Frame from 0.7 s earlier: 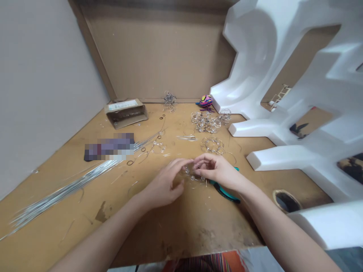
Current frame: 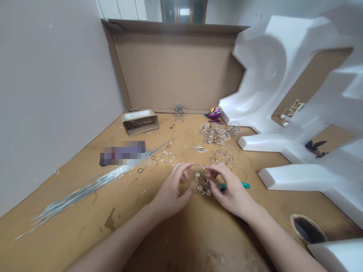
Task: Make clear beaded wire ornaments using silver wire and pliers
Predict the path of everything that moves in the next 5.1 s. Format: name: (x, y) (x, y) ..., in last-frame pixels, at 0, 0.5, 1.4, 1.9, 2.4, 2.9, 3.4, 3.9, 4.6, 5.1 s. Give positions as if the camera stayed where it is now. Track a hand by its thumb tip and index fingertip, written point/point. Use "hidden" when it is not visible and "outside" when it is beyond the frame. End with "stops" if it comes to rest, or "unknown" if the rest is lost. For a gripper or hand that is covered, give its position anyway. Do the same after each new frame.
beaded silver wire ornament: (200, 182) (199, 180) (199, 184) (197, 183) (196, 185) (200, 178) (201, 181) (206, 184) (202, 197) (190, 196)
left hand: (192, 185)/(194, 166) (186, 177)/(187, 163) (200, 193)/(203, 174) (200, 191)/(200, 171) (196, 190)/(197, 182) (193, 184)/(192, 181) (197, 191)/(196, 183) (198, 196)/(199, 190) (195, 200)/(188, 198) (181, 201)/(178, 200)
right hand: (214, 182)/(205, 170) (214, 181)/(207, 167) (207, 186)/(201, 166) (206, 187)/(201, 165) (205, 191)/(196, 170) (212, 169)/(208, 165) (207, 175)/(202, 170) (209, 174)/(203, 170) (209, 171)/(204, 171) (201, 148)/(201, 146)

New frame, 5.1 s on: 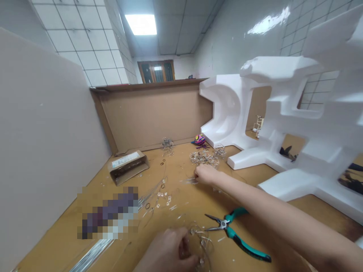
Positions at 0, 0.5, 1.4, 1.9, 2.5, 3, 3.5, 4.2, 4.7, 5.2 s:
beaded silver wire ornament: (199, 246) (196, 248) (197, 254) stops
teal-handled needle-nose pliers: (230, 226) (230, 226) (230, 226) (230, 226) (230, 226) (230, 226) (238, 231) (240, 215) (233, 214) (233, 214)
short silver wire piece: hidden hidden (194, 191) (194, 193) (196, 211) (200, 215) (199, 222) (199, 235) (201, 235) (202, 234)
left hand: (190, 257)/(186, 257) (195, 263)/(188, 253) (192, 201)/(196, 203) (196, 196)/(191, 199) (200, 211)/(194, 215) (203, 214)/(198, 216) (202, 216)/(196, 220) (203, 224)/(197, 226) (203, 227)/(198, 228) (203, 228)/(197, 229)
right hand: (196, 179)/(196, 177) (189, 183)/(189, 178) (203, 199)/(201, 201) (199, 199)/(197, 201) (199, 212)/(201, 211) (204, 220)/(201, 205) (244, 250)/(227, 209) (246, 208)/(237, 198) (239, 201)/(230, 194) (241, 198)/(230, 194)

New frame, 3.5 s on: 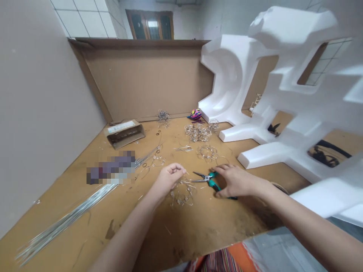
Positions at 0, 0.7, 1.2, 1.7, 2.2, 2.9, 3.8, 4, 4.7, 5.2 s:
teal-handled needle-nose pliers: (216, 181) (220, 167) (215, 165) (214, 165) (215, 167) (230, 165) (215, 166) (214, 166) (219, 172) (219, 174)
short silver wire piece: (185, 174) (184, 180) (186, 180) (187, 180) (187, 181) (188, 173) (184, 181) (184, 181) (186, 177) (178, 171)
left hand: (188, 170)/(184, 173) (188, 173)/(184, 175) (188, 175)/(184, 176) (187, 175)/(183, 177) (189, 178)/(185, 179) (191, 175)/(187, 181) (187, 170)/(180, 179) (188, 170)/(180, 179) (188, 172)/(182, 182) (181, 164)/(178, 174)
right hand: (217, 193)/(210, 169) (225, 164)/(219, 158) (220, 159)/(213, 155) (222, 157)/(214, 154) (219, 161)/(213, 157) (246, 169)/(240, 170) (224, 160)/(212, 156) (223, 160)/(210, 157) (233, 176)/(219, 173) (218, 180)/(220, 171)

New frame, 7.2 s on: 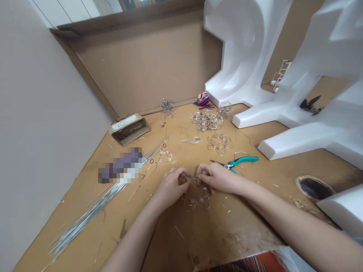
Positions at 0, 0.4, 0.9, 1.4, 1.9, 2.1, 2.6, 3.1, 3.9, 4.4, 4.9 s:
beaded silver wire ornament: (197, 196) (197, 196) (196, 197) (195, 199) (195, 202) (196, 200) (193, 198) (191, 187) (201, 183) (203, 186) (205, 189)
short silver wire piece: (193, 178) (193, 178) (193, 175) (192, 175) (190, 178) (192, 177) (193, 171) (184, 170) (193, 166) (193, 168) hidden
left hand: (186, 182)/(190, 179) (187, 182)/(187, 183) (189, 180)/(191, 181) (189, 177)/(188, 182) (188, 178)/(187, 184) (189, 177)/(190, 180) (191, 172)/(190, 176) (182, 165)/(182, 168) (187, 171)/(191, 173) (190, 173)/(196, 174) (193, 180)/(197, 185)
right hand: (201, 178)/(200, 182) (202, 176)/(200, 181) (199, 176)/(198, 177) (198, 174)/(198, 179) (197, 180)/(199, 187) (197, 175)/(196, 178) (196, 170)/(195, 168) (195, 184)/(197, 183) (201, 175)/(201, 175) (203, 176)/(198, 176) (202, 176)/(198, 177)

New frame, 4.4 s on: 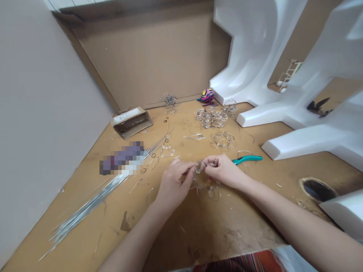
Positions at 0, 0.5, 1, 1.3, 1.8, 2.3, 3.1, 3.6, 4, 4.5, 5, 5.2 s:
beaded silver wire ornament: (206, 182) (208, 185) (211, 183) (209, 179) (207, 181) (210, 185) (211, 179) (209, 177) (208, 176) stops
left hand: (194, 169)/(199, 169) (196, 176)/(200, 180) (199, 173)/(202, 180) (198, 172)/(203, 174) (200, 174)/(203, 173) (199, 176)/(203, 178) (200, 173)/(203, 173) (196, 171)/(200, 173) (196, 171)/(200, 174) (194, 173)/(197, 178) (201, 174)/(198, 177) (201, 175)/(197, 178)
right hand: (207, 172)/(201, 172) (206, 173)/(201, 173) (209, 169)/(202, 168) (208, 171)/(198, 166) (205, 171)/(195, 162) (208, 170)/(195, 159) (211, 172)/(202, 160) (204, 169)/(202, 167) (210, 171)/(200, 162) (210, 172)/(196, 152) (208, 170)/(197, 147) (208, 171)/(198, 146)

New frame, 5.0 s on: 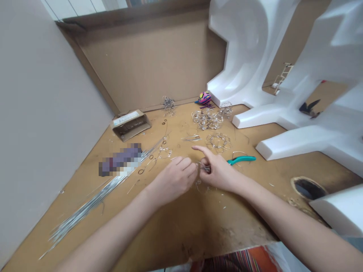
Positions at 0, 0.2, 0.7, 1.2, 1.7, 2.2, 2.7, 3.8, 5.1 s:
beaded silver wire ornament: (203, 175) (204, 174) (202, 174) (201, 175) (200, 174) (200, 174) (200, 175) (199, 175) (193, 178)
left hand: (195, 174)/(192, 177) (195, 175)/(192, 178) (193, 168)/(195, 170) (196, 164)/(194, 163) (188, 175)/(192, 171) (185, 173)/(191, 173) (188, 171)/(188, 170) (191, 171)/(188, 172) (184, 166)/(185, 169)
right hand: (202, 171)/(192, 148) (202, 171)/(193, 148) (205, 170)/(193, 151) (202, 169)/(197, 170) (201, 167)/(196, 166) (201, 167)/(198, 166) (200, 167)/(198, 166) (200, 170)/(197, 166) (193, 169)/(196, 172)

